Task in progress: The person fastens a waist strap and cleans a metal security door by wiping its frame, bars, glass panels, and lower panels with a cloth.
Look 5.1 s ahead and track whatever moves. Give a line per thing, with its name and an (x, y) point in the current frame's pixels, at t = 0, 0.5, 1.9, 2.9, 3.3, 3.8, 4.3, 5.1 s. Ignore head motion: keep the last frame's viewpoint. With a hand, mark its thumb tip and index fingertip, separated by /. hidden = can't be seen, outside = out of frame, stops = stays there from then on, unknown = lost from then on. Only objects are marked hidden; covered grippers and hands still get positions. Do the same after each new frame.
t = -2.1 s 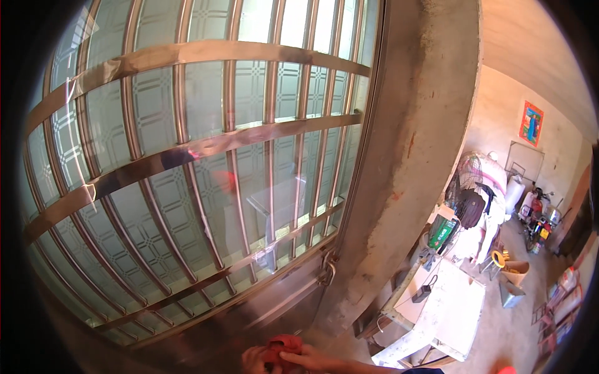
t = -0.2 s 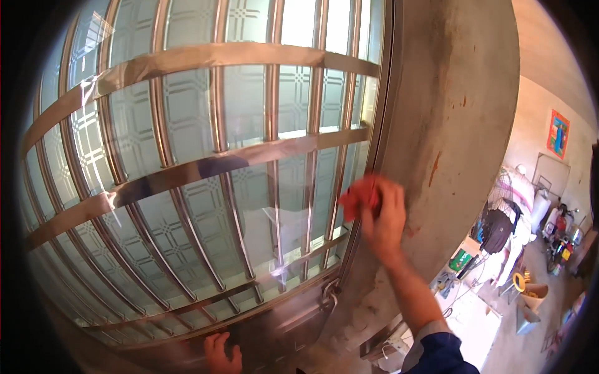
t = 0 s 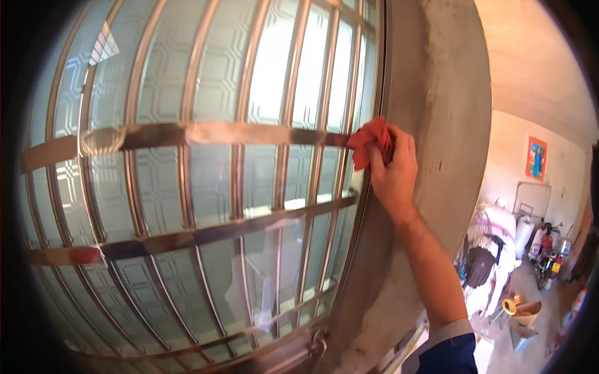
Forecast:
red cloth: (371, 142) (387, 22) hidden outside outside hidden hidden hidden
right hand: (378, 148)/(389, 126) (390, 22)/(403, 15) unknown

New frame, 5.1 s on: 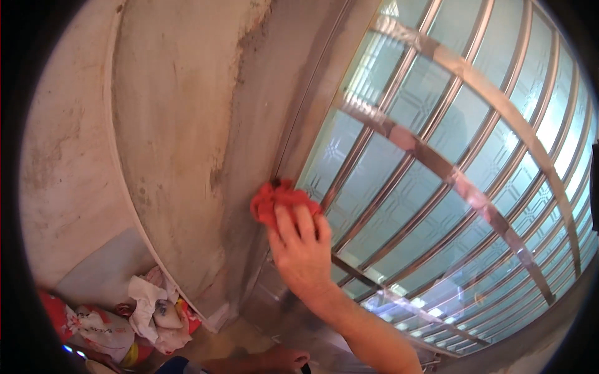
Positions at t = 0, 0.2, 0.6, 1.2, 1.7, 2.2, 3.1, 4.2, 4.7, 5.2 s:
red cloth: (281, 203) (270, 266) (282, 300) (390, 337) (455, 370) (370, 345) (430, 363) (270, 261) (252, 284) (245, 275)
left hand: (304, 362)/(302, 359) (295, 362)/(295, 358) (287, 365)/(285, 362) (326, 373)/(331, 370) outside outside outside (223, 359)/(241, 366) (206, 329)/(222, 343) (213, 327)/(228, 337)
right hand: (280, 242)/(278, 224) (271, 290)/(270, 280) (284, 315)/(283, 307) (390, 348)/(402, 338) (451, 370)/(460, 364) (365, 346)/(371, 341) (436, 359)/(441, 356) (267, 273)/(280, 259) (249, 296)/(250, 288) (248, 292)/(253, 286)

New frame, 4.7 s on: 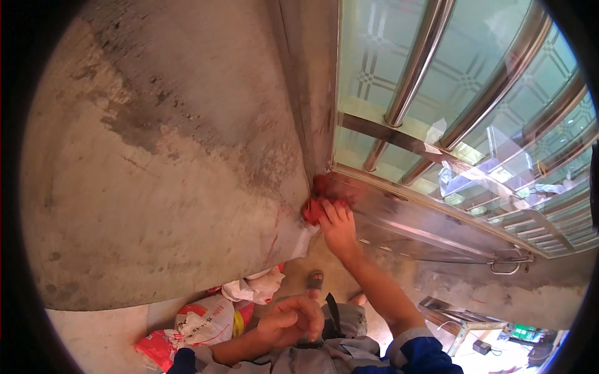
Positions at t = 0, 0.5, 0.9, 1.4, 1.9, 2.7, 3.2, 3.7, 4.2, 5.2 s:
red cloth: (321, 208) (309, 211) (316, 190) (447, 246) (486, 259) (365, 229) (495, 263) (484, 261) (401, 236) (512, 257)
left hand: (288, 315)/(312, 320) (295, 300)/(316, 302) (320, 299)/(342, 300) (337, 296)/(353, 299) (352, 297)/(366, 303) (350, 304)/(362, 308) (372, 299)/(382, 304) (355, 300)/(367, 304) (326, 299)/(338, 302) (349, 302)/(360, 306)
right hand: (323, 224)/(320, 214) (320, 231)/(324, 221) (319, 216)/(322, 206) (446, 253)/(456, 247) (485, 260)/(488, 262) (367, 234)/(373, 230) (490, 261)/(495, 265) (474, 260)/(481, 261) (371, 240)/(385, 238) (505, 261)/(511, 255)

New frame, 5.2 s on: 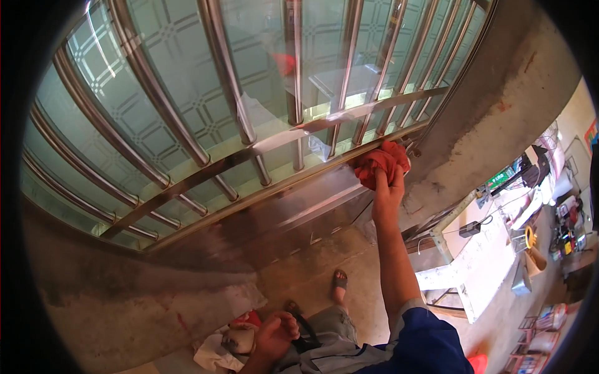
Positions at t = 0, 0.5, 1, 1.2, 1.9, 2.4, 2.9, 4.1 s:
red cloth: (382, 163) (246, 236) (214, 261) (266, 238) (344, 204) (273, 243) (315, 220) (280, 240)
left hand: (272, 321)/(285, 317) (263, 326)/(274, 321) (258, 335)/(268, 329) (254, 336)/(264, 330) (280, 311)/(291, 307) (259, 320)/(270, 317) (257, 322)/(267, 320) (262, 322)/(272, 319)
right hand: (376, 173)/(381, 162) (235, 249)/(241, 232) (219, 274)/(214, 268) (266, 253)/(262, 247) (335, 209)/(348, 195) (265, 255)/(275, 233) (305, 226)/(315, 212) (287, 229)/(292, 229)

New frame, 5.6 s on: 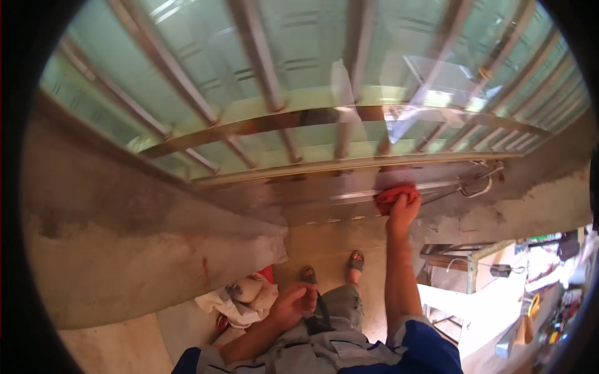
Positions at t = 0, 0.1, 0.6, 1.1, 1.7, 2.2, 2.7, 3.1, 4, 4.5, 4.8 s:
red cloth: (396, 198) (333, 209) (257, 220) (380, 200) hidden (426, 82) hidden hidden (282, 203) (317, 191) (358, 183)
left hand: (298, 290)/(309, 288) (292, 293)/(303, 291) (259, 299)/(268, 295) (304, 286)/(316, 286) (355, 267)/(364, 267) (361, 263)/(370, 262) (356, 275)/(364, 272) (339, 307)/(348, 301) (370, 334)/(375, 328) (354, 329)/(358, 327) (350, 325)/(356, 323)
right hand: (402, 192)/(406, 192) (341, 206)/(345, 202) (263, 214)/(261, 210) (385, 197)/(389, 189) unknown

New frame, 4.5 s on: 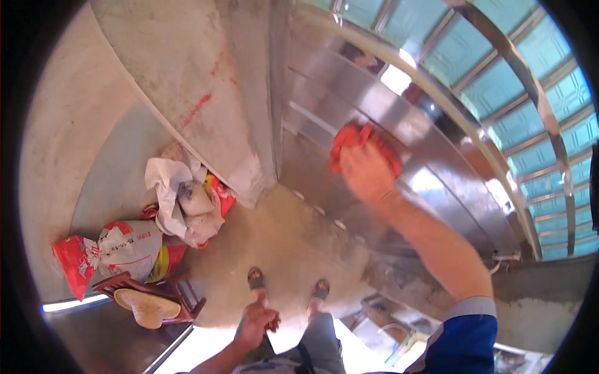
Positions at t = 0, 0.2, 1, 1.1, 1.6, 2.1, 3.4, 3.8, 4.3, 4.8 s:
red cloth: (363, 150) (401, 175) (399, 233) (404, 231) (355, 289) (424, 316) (459, 288) (349, 339) (348, 316) (338, 291)
steel security door with bars and frosted glass: (505, 108) (505, 108) (505, 108) (505, 108) (505, 108) (505, 108) (472, 80) (451, 58) (435, 50) (385, 25)
left hand: (270, 314)/(276, 315) (272, 307)/(278, 309) (314, 304)/(316, 304) (315, 306)/(316, 306) (315, 278)/(315, 277) (459, 282)/(465, 272) (479, 248)/(474, 241) (486, 220)/(479, 214) (467, 187)/(470, 173) (433, 155)/(440, 144)
right hand: (350, 170)/(347, 158) (387, 196)/(386, 186) (386, 243)/(387, 234) (396, 244)/(399, 235) (361, 297)/(366, 290) (441, 315)/(439, 309) (473, 285)/(472, 280) (363, 332)/(361, 328) (357, 310)/(356, 307) (343, 297)/(332, 286)

